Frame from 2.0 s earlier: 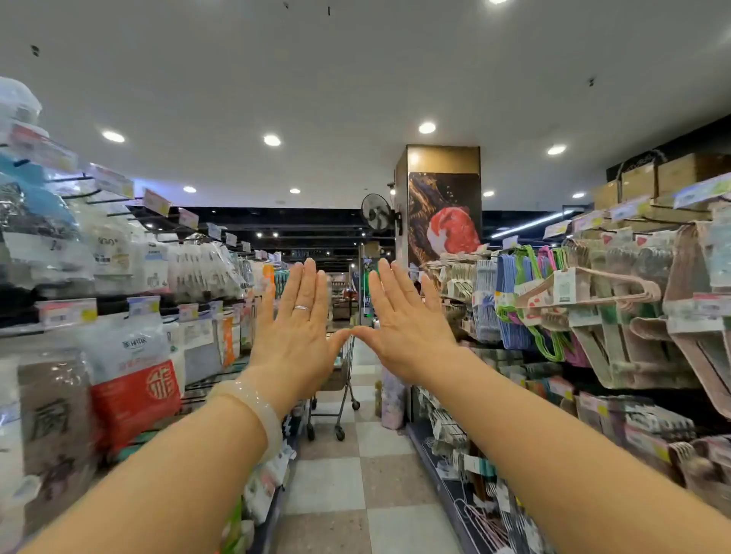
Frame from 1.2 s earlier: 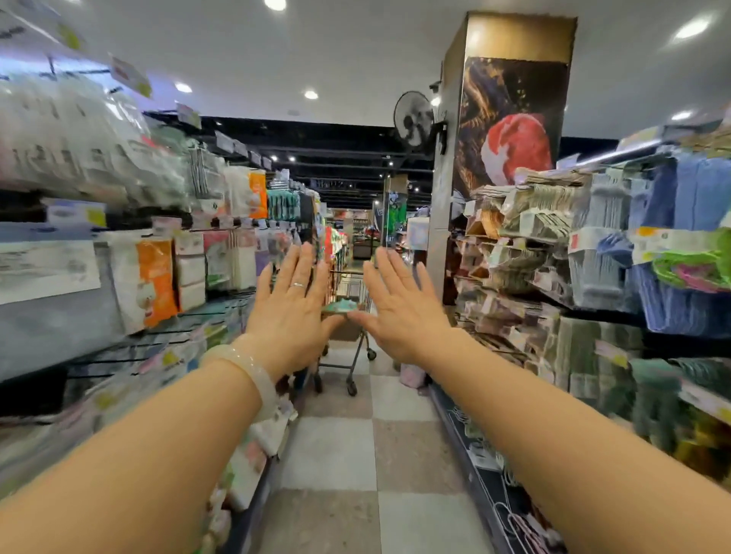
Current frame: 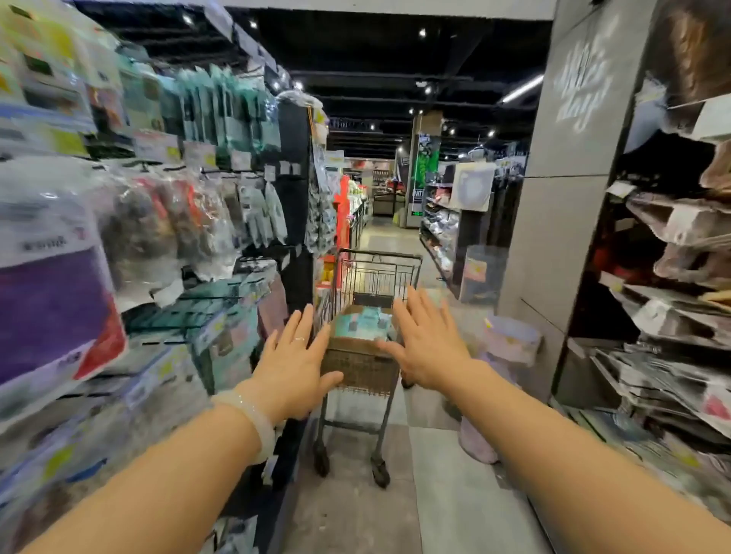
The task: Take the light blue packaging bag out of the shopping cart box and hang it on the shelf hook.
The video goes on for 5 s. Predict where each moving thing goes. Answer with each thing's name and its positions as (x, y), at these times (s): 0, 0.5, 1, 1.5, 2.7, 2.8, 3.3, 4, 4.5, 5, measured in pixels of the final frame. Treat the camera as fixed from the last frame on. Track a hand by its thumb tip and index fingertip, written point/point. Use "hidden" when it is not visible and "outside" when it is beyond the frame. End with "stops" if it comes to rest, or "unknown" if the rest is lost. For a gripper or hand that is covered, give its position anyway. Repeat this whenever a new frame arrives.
light blue cleaning sponge bag: (368, 326) (368, 326) (368, 326) (373, 327) (361, 263) (359, 257) (311, 211) (272, 143) (247, 99) (242, 96)
light blue cleaning sponge bag: hidden hidden hidden hidden hidden hidden hidden (279, 141) (242, 118) (241, 116)
left hand: (344, 365)/(329, 314) (370, 303)/(363, 281) (360, 303)/(353, 293) (371, 328)/(365, 325) (363, 267)/(348, 266) (363, 261)/(346, 259) (319, 217)/(301, 208) (267, 134)/(260, 138) (228, 103)/(223, 111) (227, 99)/(225, 102)
right hand: (378, 333)/(395, 290) (401, 286)/(411, 272) (376, 302)/(382, 290) (374, 326)/(392, 319) (367, 267)/(367, 265) (365, 263)/(364, 260) (319, 217)/(316, 210) (281, 148)/(275, 147) (258, 102)/(252, 103) (252, 99)/(250, 98)

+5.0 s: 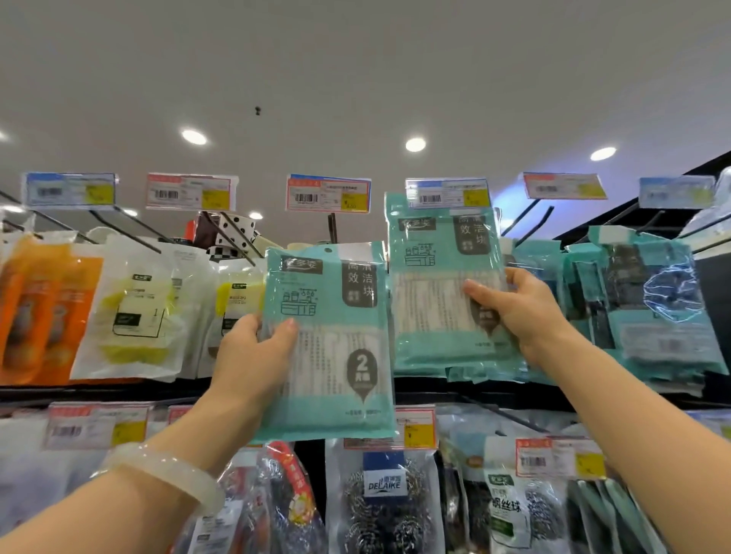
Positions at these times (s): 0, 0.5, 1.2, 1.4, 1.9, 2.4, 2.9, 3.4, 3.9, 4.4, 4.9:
light blue cleaning sponge bag: (448, 286) (445, 305) hidden hidden hidden hidden hidden hidden hidden hidden hidden
light blue cleaning sponge bag: (327, 340) (329, 339) (420, 321) (455, 298) (448, 292) (442, 303) (427, 312) (420, 305) stops
left hand: (291, 317)/(296, 323) (292, 314)/(294, 323) (386, 305)/(370, 280) (421, 294)/(399, 237) (415, 287)/(404, 242) (413, 304)/(401, 258) (415, 359)/(397, 300) (637, 422)/(614, 345) unknown
right hand: (462, 285)/(476, 282) (452, 311)/(487, 268) (440, 322)/(462, 268) (482, 301)/(491, 257) (469, 293)/(477, 251) (462, 307)/(470, 271) (437, 334)/(441, 295) (602, 371)/(610, 358) unknown

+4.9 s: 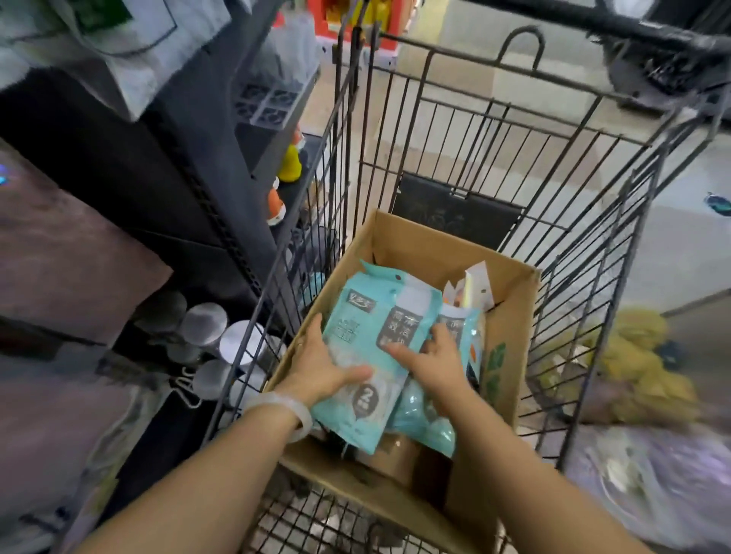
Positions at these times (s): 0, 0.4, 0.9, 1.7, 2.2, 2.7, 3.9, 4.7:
light blue cleaning sponge bag: (371, 354) (434, 319) (321, 479) hidden hidden hidden hidden hidden
left hand: (374, 374)/(325, 312) (409, 329)/(379, 294) (243, 474)/(45, 353) unknown
right hand: (384, 348)/(408, 330) (468, 291)/(473, 264) (368, 538)/(393, 201) unknown

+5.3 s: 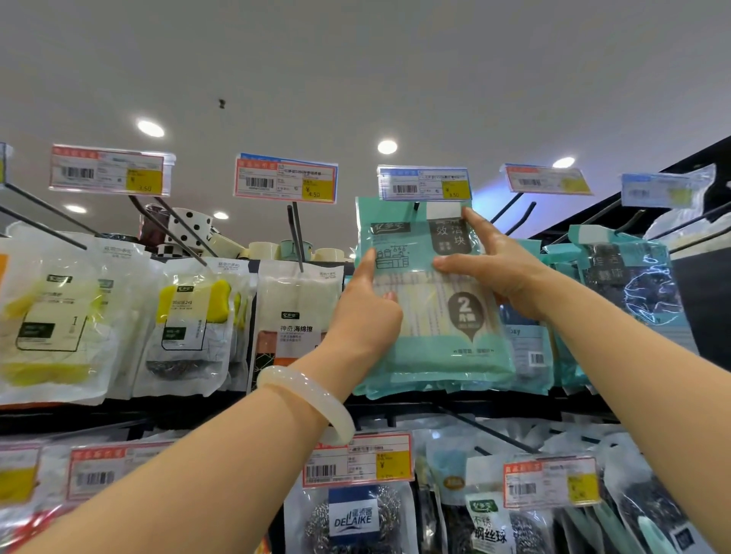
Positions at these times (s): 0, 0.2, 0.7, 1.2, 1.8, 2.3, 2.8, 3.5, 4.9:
light blue cleaning sponge bag: (429, 291) (433, 291) (427, 287) (434, 290) (433, 292) (427, 308) (395, 312) (388, 291) (388, 291)
left hand: (388, 293)/(375, 242) (389, 292)/(374, 239) (389, 297)/(375, 239) (397, 304)/(373, 213) (401, 295)/(377, 208) (395, 316)/(379, 233) (381, 345)/(371, 289) (640, 469)/(609, 362) unknown
right hand: (431, 265)/(457, 207) (433, 261)/(457, 202) (419, 261)/(453, 204) (424, 259)/(457, 198) (428, 254)/(454, 201) (419, 277)/(448, 225) (385, 334)/(394, 295) (625, 431)/(624, 363) unknown

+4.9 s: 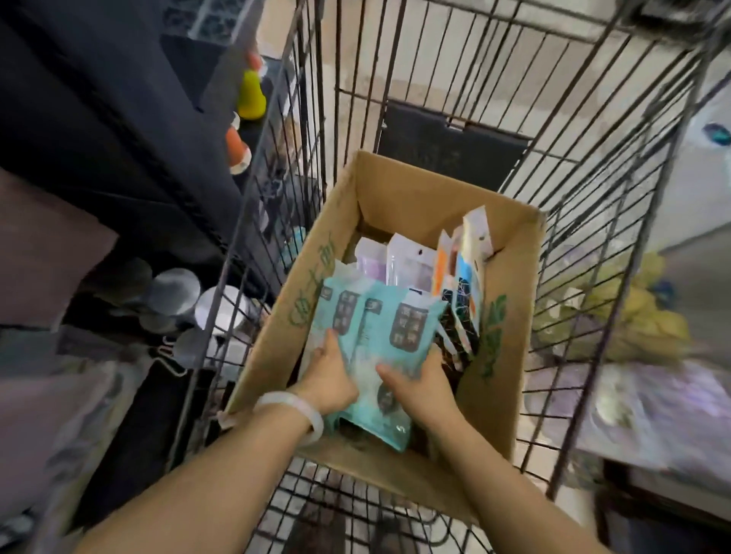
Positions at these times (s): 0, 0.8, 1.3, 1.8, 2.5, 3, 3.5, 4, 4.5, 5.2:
light blue bag with pink stripe: (388, 360) (381, 338) (411, 321) hidden hidden hidden hidden hidden hidden hidden
left hand: (360, 386)/(333, 321) (380, 335)/(362, 301) (399, 342)/(324, 253) unknown
right hand: (376, 365)/(397, 339) (398, 316)/(414, 294) (431, 302)/(460, 237) unknown

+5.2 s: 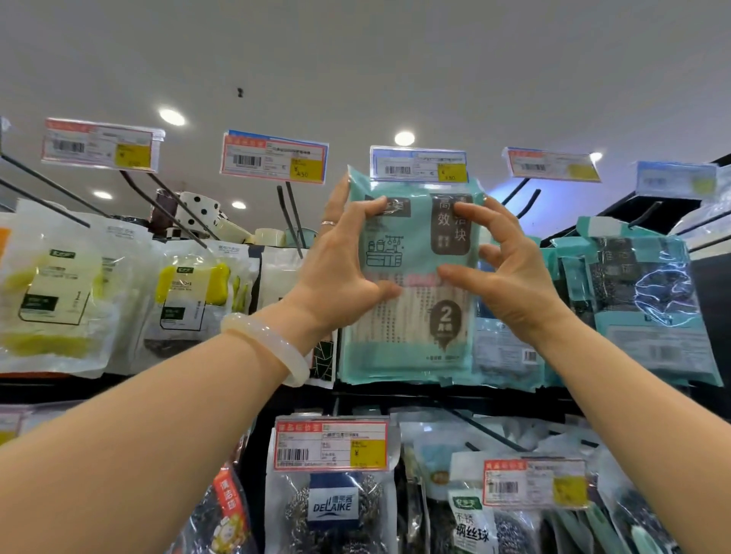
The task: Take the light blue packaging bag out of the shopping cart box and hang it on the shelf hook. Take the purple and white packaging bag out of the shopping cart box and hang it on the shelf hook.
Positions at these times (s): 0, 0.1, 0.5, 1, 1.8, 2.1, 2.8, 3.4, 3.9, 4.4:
light blue bag with pink stripe: (411, 280) (411, 277) (402, 298) (386, 298) hidden hidden hidden hidden hidden hidden
left hand: (401, 288)/(387, 208) (402, 280)/(387, 199) (387, 311)/(380, 235) (423, 368)/(415, 282) unknown
right hand: (436, 267)/(453, 205) (434, 261)/(446, 203) (412, 303)/(433, 238) (411, 360)/(425, 295) unknown

